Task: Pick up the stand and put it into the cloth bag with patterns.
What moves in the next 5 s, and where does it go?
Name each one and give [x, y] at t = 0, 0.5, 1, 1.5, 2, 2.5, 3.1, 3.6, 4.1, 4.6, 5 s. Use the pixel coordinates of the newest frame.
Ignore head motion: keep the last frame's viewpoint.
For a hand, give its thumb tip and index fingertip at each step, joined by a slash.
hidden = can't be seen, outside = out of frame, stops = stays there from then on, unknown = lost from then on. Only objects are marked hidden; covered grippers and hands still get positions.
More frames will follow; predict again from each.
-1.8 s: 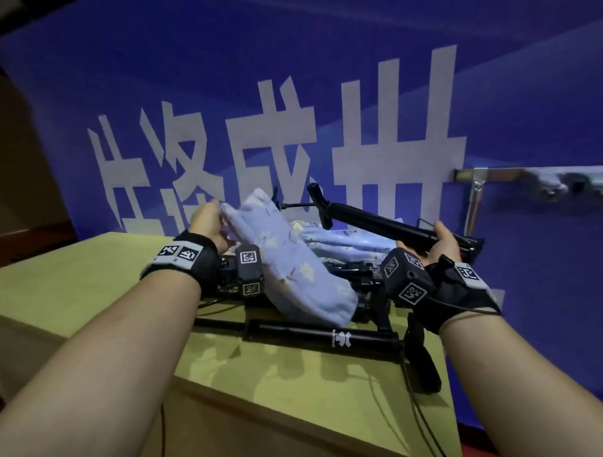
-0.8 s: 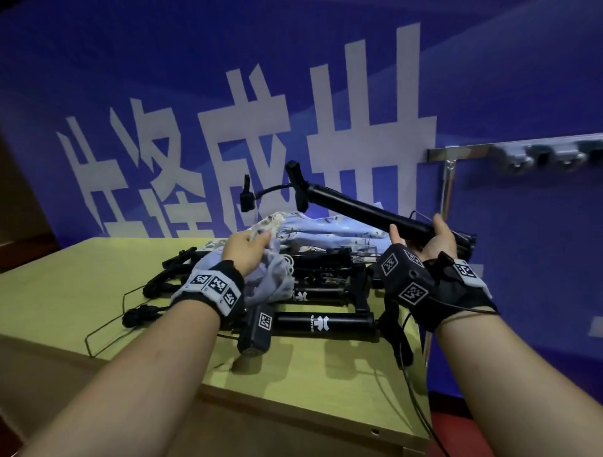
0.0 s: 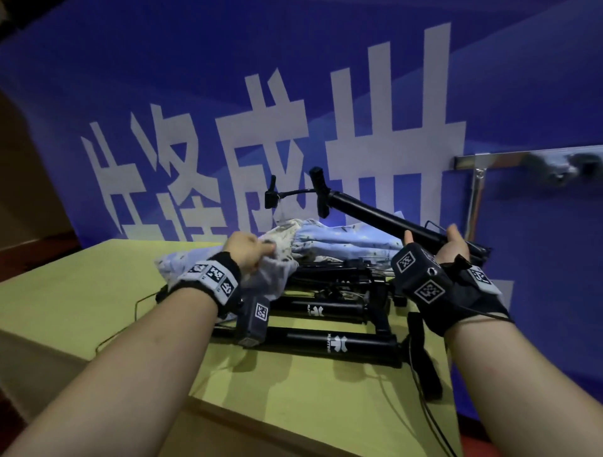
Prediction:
black pump-like folding stand: [394, 225] [400, 228] [402, 225] [392, 231] [374, 236] [360, 230] [331, 224] [319, 227] [314, 222] [312, 214] [327, 199]
light blue patterned cloth bag: [256, 275] [225, 272] [253, 282] [250, 278] [245, 280] [247, 277] [245, 276] [247, 275] [249, 278] [278, 267] [300, 265]
left hand: [274, 247]/[266, 254] [268, 277]/[276, 284] [268, 273]/[246, 228] [260, 264]/[242, 224] [252, 262]/[237, 222] [239, 263]/[234, 222] [239, 257]/[245, 228] [231, 257]/[242, 223] [240, 230]/[254, 211] [281, 210]/[298, 189] [309, 173]/[325, 177]
right hand: [447, 220]/[423, 229] [459, 224]/[438, 236] [462, 223]/[441, 228] [445, 227]/[427, 232] [421, 226]/[414, 228] [401, 215]/[399, 212] [354, 219]/[354, 199] [342, 232]/[333, 190] [337, 220]/[331, 184] [321, 204]/[326, 187] [305, 211]/[309, 193]

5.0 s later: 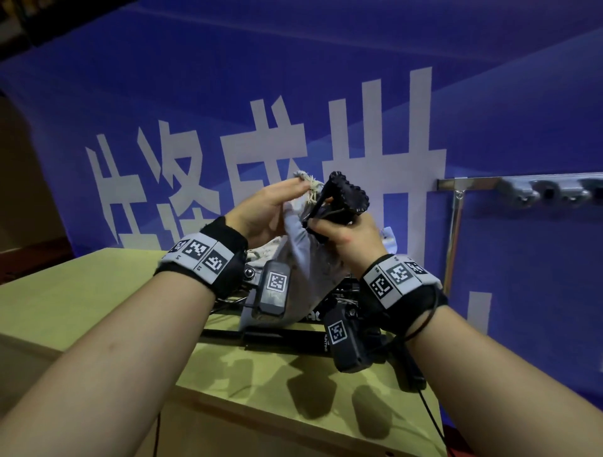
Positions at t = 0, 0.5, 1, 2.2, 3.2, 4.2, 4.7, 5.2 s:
black pump-like folding stand: [328, 212] [321, 216] [321, 233] [323, 226] [321, 226] [328, 221] [322, 219] [331, 220]
light blue patterned cloth bag: [303, 269] [311, 268] [315, 273] [319, 275] [316, 275] [313, 274] [314, 271] [314, 266]
left hand: [313, 189]/[326, 193] [326, 189]/[326, 195] [326, 209]/[337, 201] [327, 197]/[327, 210] [324, 199]/[326, 212] [330, 190]/[324, 210] [325, 191]/[318, 210] [330, 199]/[324, 217]
right hand: [310, 222]/[313, 206] [315, 234]/[309, 202] [327, 222]/[324, 196] [357, 195]/[346, 196] [360, 202]/[364, 199] [324, 264]/[322, 249] [342, 252]/[342, 242] [353, 242]/[354, 232]

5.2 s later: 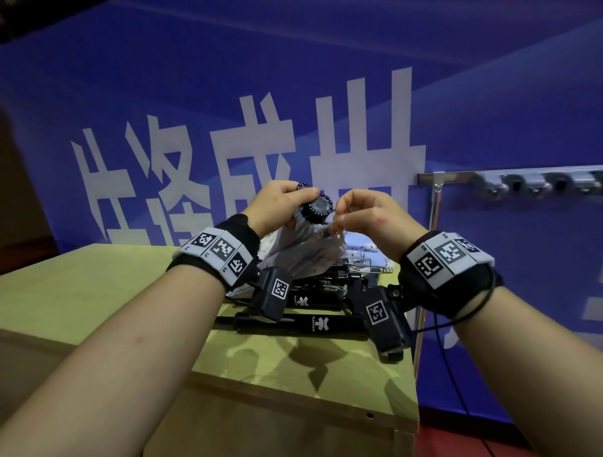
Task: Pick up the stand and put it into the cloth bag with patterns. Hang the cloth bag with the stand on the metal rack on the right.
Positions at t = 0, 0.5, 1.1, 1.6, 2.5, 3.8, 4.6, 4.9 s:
black pump-like folding stand: [317, 208] [323, 215] [318, 203] [315, 206] [314, 186] hidden hidden hidden
light blue patterned cloth bag: [301, 250] [297, 246] [308, 248] [303, 249] [305, 222] [511, 332] [499, 312] [520, 308]
left hand: [316, 189]/[310, 206] [321, 201]/[320, 200] [339, 204]/[330, 201] [331, 204]/[322, 191] [325, 185]/[311, 181] [496, 222]/[488, 213] [499, 207]/[509, 209] [499, 196]/[501, 201]
right hand: [336, 227]/[337, 217] [337, 190]/[338, 182] [355, 178]/[350, 171] [342, 168]/[337, 163] [351, 151]/[349, 138] [500, 202]/[503, 190] [524, 219]/[520, 221] [522, 199]/[520, 211]

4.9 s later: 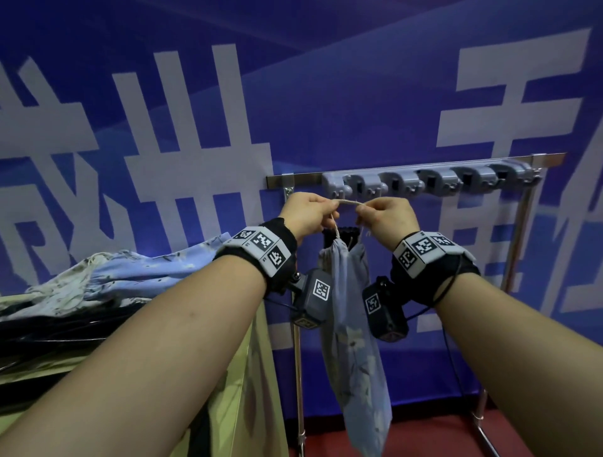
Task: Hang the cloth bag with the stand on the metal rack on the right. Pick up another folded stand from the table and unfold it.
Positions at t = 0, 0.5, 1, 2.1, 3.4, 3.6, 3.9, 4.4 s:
light blue patterned cloth bag: [356, 344] [344, 278] [333, 309] [165, 429] stops
left hand: [334, 203]/[336, 210] [330, 187]/[332, 192] [304, 213]/[307, 215] outside outside outside outside outside
right hand: [357, 205]/[355, 219] [352, 187]/[349, 194] [343, 209]/[342, 210] [77, 339]/[79, 347] [14, 438]/[12, 405] [13, 424]/[12, 388] [22, 331]/[7, 346] [106, 303]/[97, 310]

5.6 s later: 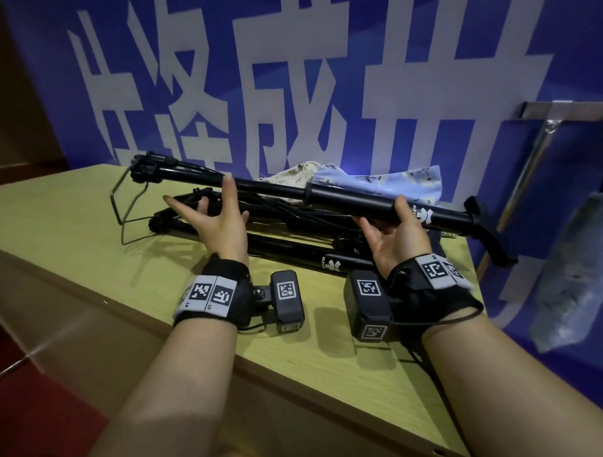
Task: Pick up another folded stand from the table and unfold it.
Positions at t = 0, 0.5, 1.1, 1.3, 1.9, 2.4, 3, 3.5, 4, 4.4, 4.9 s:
black pump-like folding stand: [325, 197] [317, 203] [322, 204] [323, 205] [340, 197] [337, 203] [327, 204] [341, 202] [340, 200] [342, 199] [361, 196]
left hand: [227, 178]/[166, 197] [156, 181]/[154, 194] [171, 179]/[120, 182] [178, 181]/[135, 184] [224, 173]/[128, 149] [156, 160]/[133, 186] [155, 186]/[163, 183] [183, 190]/[195, 188] [204, 179]/[222, 192] [211, 170]/[239, 185] [246, 175]/[259, 160]
right hand: [392, 196]/[377, 198] [386, 196]/[376, 198] [382, 195]/[373, 198] [384, 195]/[376, 200] [399, 195]/[389, 200] [396, 194]/[388, 197] [384, 191]/[375, 193] [372, 189]/[366, 191] [363, 191]/[358, 188] [358, 191]/[350, 190] [370, 188]/[363, 189]

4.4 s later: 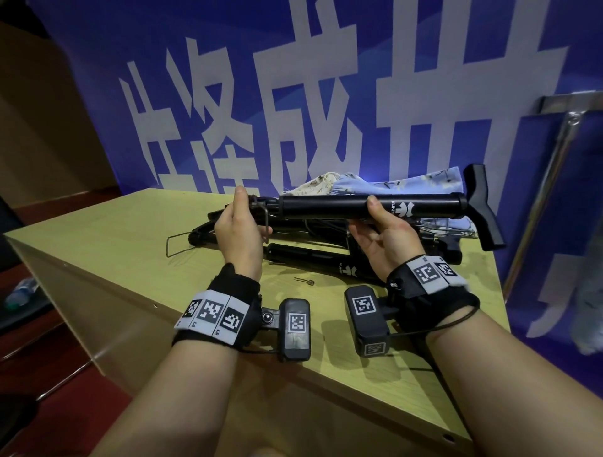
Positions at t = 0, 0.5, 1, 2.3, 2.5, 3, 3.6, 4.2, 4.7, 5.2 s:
black pump-like folding stand: [353, 207] [370, 203] [367, 200] [326, 82] [305, 101] [299, 147] [266, 169] [269, 207] [268, 214] [258, 217]
left hand: [236, 189]/[260, 201] [265, 192]/[277, 177] [314, 181]/[315, 179] [216, 55]/[234, 83] [194, 73]/[224, 101] [196, 117]/[229, 148] [278, 167]/[283, 169] [298, 207]/[302, 203] [298, 216]/[302, 209] [296, 220]/[299, 212]
right hand: [367, 199]/[362, 198] [379, 195]/[374, 197] [375, 192]/[365, 193] [389, 133]/[365, 139] [378, 131]/[371, 136] [389, 130]/[383, 139] [344, 166]/[343, 186] [339, 202]/[339, 210] [336, 218]/[339, 229] [350, 216]/[348, 218]

